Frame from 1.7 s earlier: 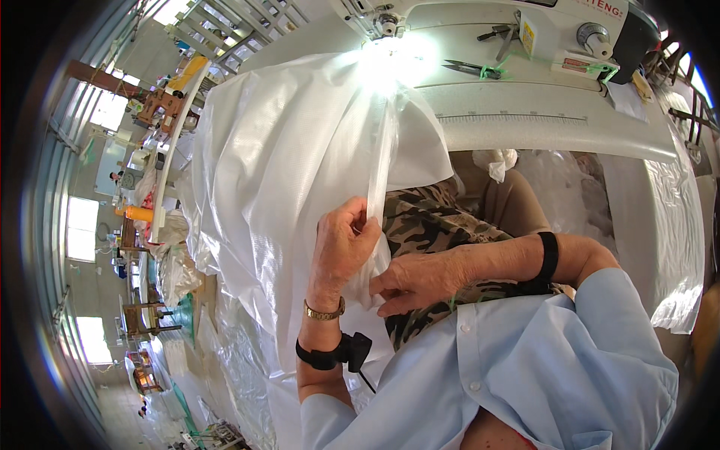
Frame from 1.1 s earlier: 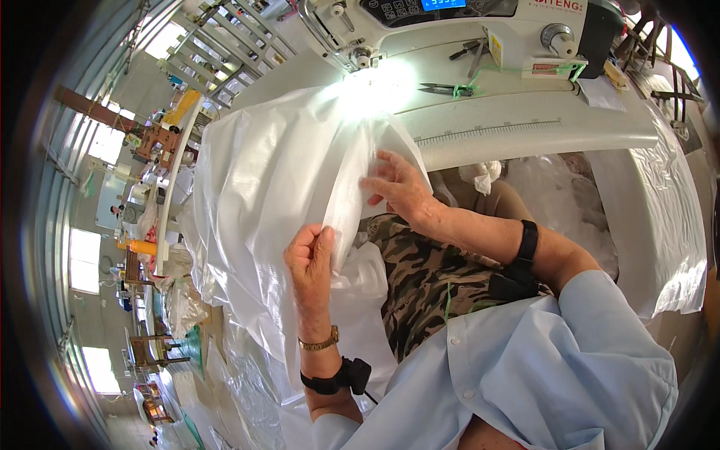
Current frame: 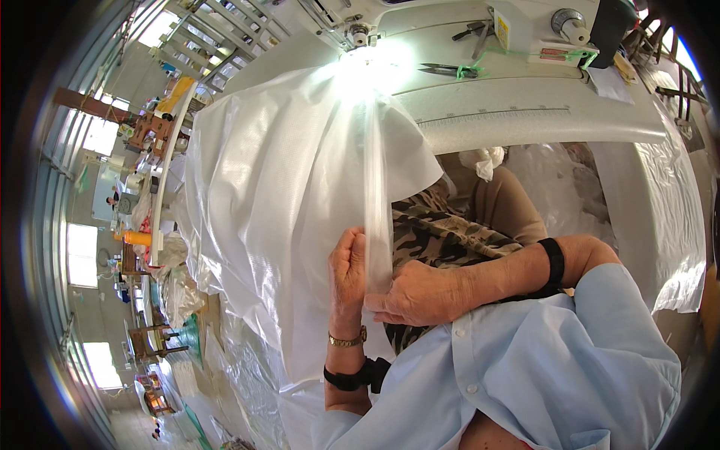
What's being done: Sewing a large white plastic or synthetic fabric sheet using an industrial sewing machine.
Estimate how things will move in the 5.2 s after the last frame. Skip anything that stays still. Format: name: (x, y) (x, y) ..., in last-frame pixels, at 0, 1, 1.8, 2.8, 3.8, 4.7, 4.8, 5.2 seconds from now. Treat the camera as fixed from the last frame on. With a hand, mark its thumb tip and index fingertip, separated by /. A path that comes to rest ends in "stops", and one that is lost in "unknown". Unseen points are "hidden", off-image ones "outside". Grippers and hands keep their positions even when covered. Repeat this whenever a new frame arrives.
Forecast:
large white plastic sheet: (298, 189) (294, 203) (294, 208) (287, 230) (272, 190) (276, 215) stops
left hand: (365, 232)/(374, 232) (365, 236)/(368, 243) (370, 238)/(372, 238) (413, 225)/(401, 175) (375, 179)/(370, 188) (386, 197)/(389, 203) (386, 197)/(389, 203) (400, 194)/(372, 173)
right hand: (382, 320)/(394, 306) (392, 246)/(396, 263) (430, 198)/(441, 196) (402, 175)/(395, 164) (348, 243)/(340, 238) (400, 182)/(388, 177) stops

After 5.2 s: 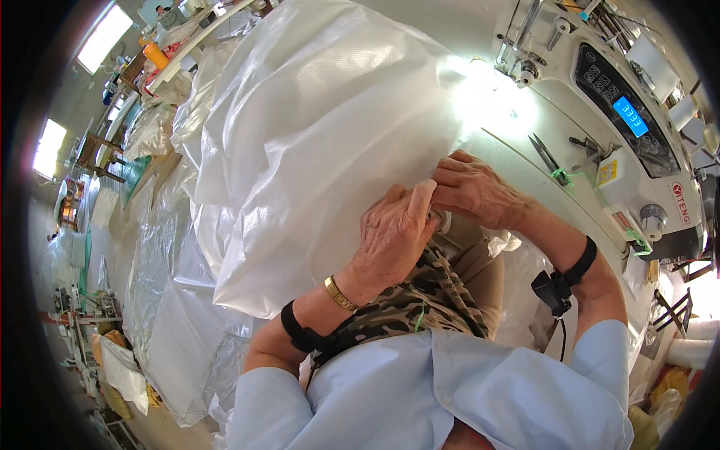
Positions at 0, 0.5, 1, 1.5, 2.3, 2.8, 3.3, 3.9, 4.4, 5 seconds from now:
large white plastic sheet: (317, 146) (319, 151) (325, 143) (347, 120) (347, 105) (345, 105) (345, 108) (358, 107) (360, 104) (322, 145)
left hand: (436, 223)/(433, 188) (416, 215)/(426, 189) (419, 213)/(434, 190) (433, 194)/(435, 192) (471, 127)/(463, 126) (464, 138)/(456, 140) (473, 126)/(465, 126) (328, 3)/outside (346, 62)/(344, 49) (227, 168)/(233, 158)
right hand: (439, 211)/(435, 201) (439, 196)/(441, 185) (457, 158)/(464, 138) (462, 151)/(481, 124) (483, 128)/(479, 117) (488, 133)/(485, 121) (490, 128)/(492, 122) (493, 136)/(492, 121) (491, 143)/(482, 123) (516, 133)/(513, 122)

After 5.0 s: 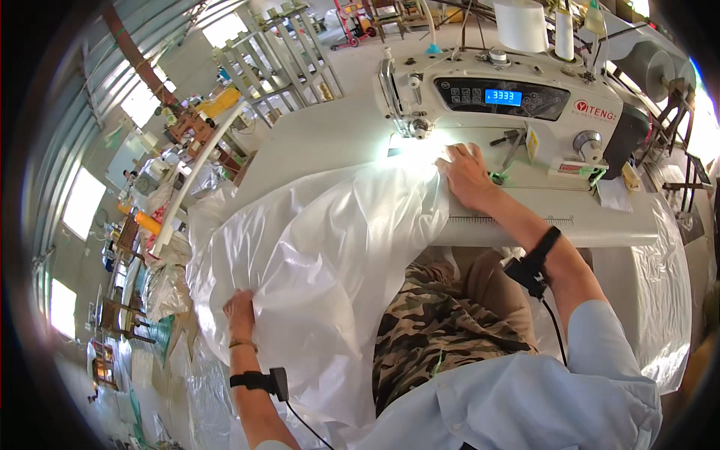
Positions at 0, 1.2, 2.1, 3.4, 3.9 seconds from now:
large white plastic sheet: (315, 259) (280, 270) (229, 290) (329, 262) (336, 276)
left hand: (250, 305)/(252, 295) (282, 386)/(270, 384) (141, 312)/(138, 308) (335, 287)/(324, 275) (301, 284)/(298, 278)
right hand: (446, 171)/(440, 164) (345, 313)/(343, 312) (328, 298)/(309, 286) (424, 296)/(438, 291) (453, 303)/(443, 301)

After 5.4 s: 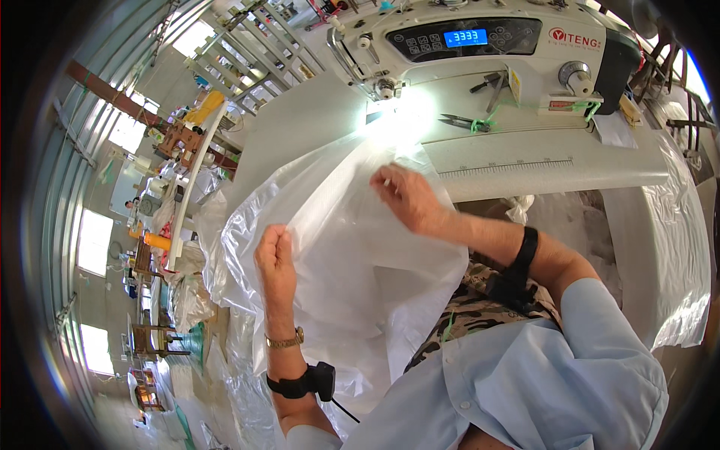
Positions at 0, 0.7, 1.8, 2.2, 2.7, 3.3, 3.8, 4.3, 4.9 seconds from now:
large white plastic sheet: (335, 253) (331, 254) (342, 245) (341, 242) (346, 237) (345, 251) (338, 242) (318, 237) (338, 240)
left hand: (285, 231)/(288, 237) (281, 197)/(277, 215) (396, 273)/(398, 279) (372, 262)/(372, 276) (397, 259)/(398, 259) (427, 262)/(424, 260) (401, 265)/(392, 272) (370, 280)/(373, 277) (353, 165)/(357, 148)
right hand: (376, 186)/(377, 184) (386, 158)/(396, 159) (398, 313)/(401, 307) (389, 310)/(378, 301) (398, 273)/(397, 267) (435, 283)/(442, 279) (424, 266)/(421, 253) (394, 259)/(395, 247) (407, 198)/(402, 190)

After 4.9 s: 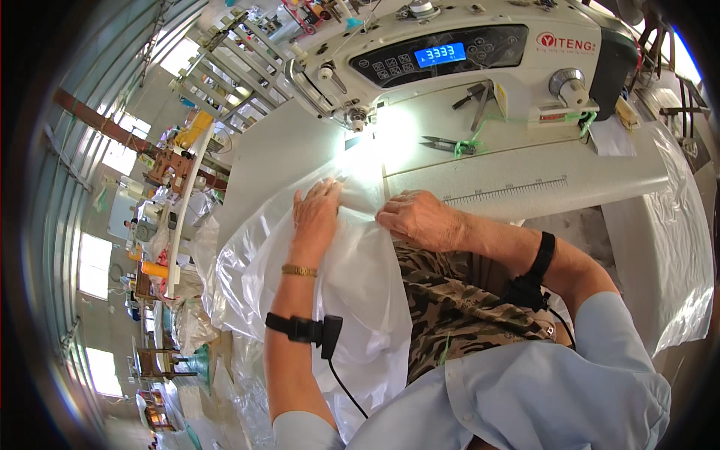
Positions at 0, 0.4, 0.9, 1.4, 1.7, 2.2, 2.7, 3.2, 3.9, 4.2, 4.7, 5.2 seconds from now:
large white plastic sheet: (326, 276) (324, 265) (308, 262) (305, 265) (306, 264) (316, 266) (317, 270) (322, 268) (321, 268) (320, 264) stops
left hand: (337, 196)/(340, 178) (327, 171)/(322, 170) (365, 157)/(367, 155) (386, 166)/(379, 170) (382, 166)/(379, 170) (376, 164)/(377, 158) (379, 166)/(383, 160) (381, 172)/(373, 157) (379, 168)/(377, 159) (385, 173)/(377, 168) (381, 176)/(375, 161) (380, 170)/(375, 157)
right hand: (393, 230)/(388, 222) (404, 234)/(390, 221) (402, 237)/(398, 226) (399, 232)/(391, 224) (397, 234)/(388, 226) (392, 159)/(389, 141) (389, 147)/(382, 144) (384, 150)/(388, 146) (402, 160)/(392, 154) stops

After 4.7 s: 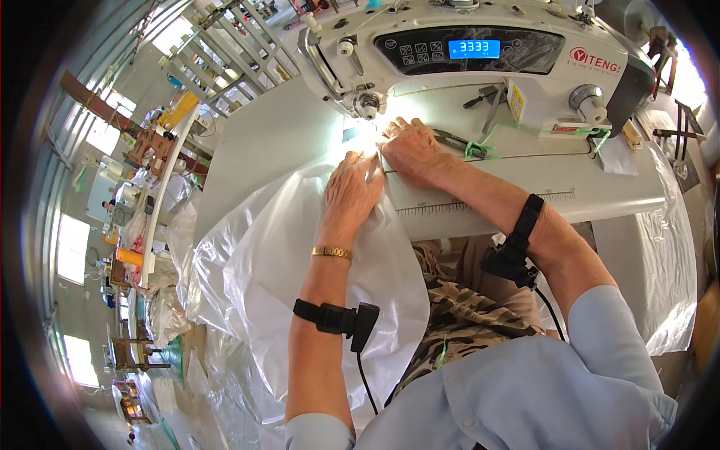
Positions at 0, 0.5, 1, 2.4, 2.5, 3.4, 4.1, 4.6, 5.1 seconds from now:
large white plastic sheet: (302, 264) (301, 264) (304, 284) (332, 287) (326, 287) (328, 290) (323, 289) (311, 295) (295, 282)
left hand: (377, 171)/(371, 154) (376, 165)/(370, 150) (373, 195)/(372, 178) (388, 331)/(371, 324) (375, 326)/(365, 323) (387, 322)/(392, 324) (379, 318)/(374, 327) (395, 325)/(392, 324) (335, 320)/(336, 320)
right hand: (393, 154)/(393, 152) (395, 152)/(393, 148) (417, 244)/(411, 228) (394, 381)/(379, 368) (398, 365)/(388, 345) (397, 358)/(402, 349) (462, 284)/(472, 273) (408, 358)/(415, 348) (385, 298)/(387, 280)

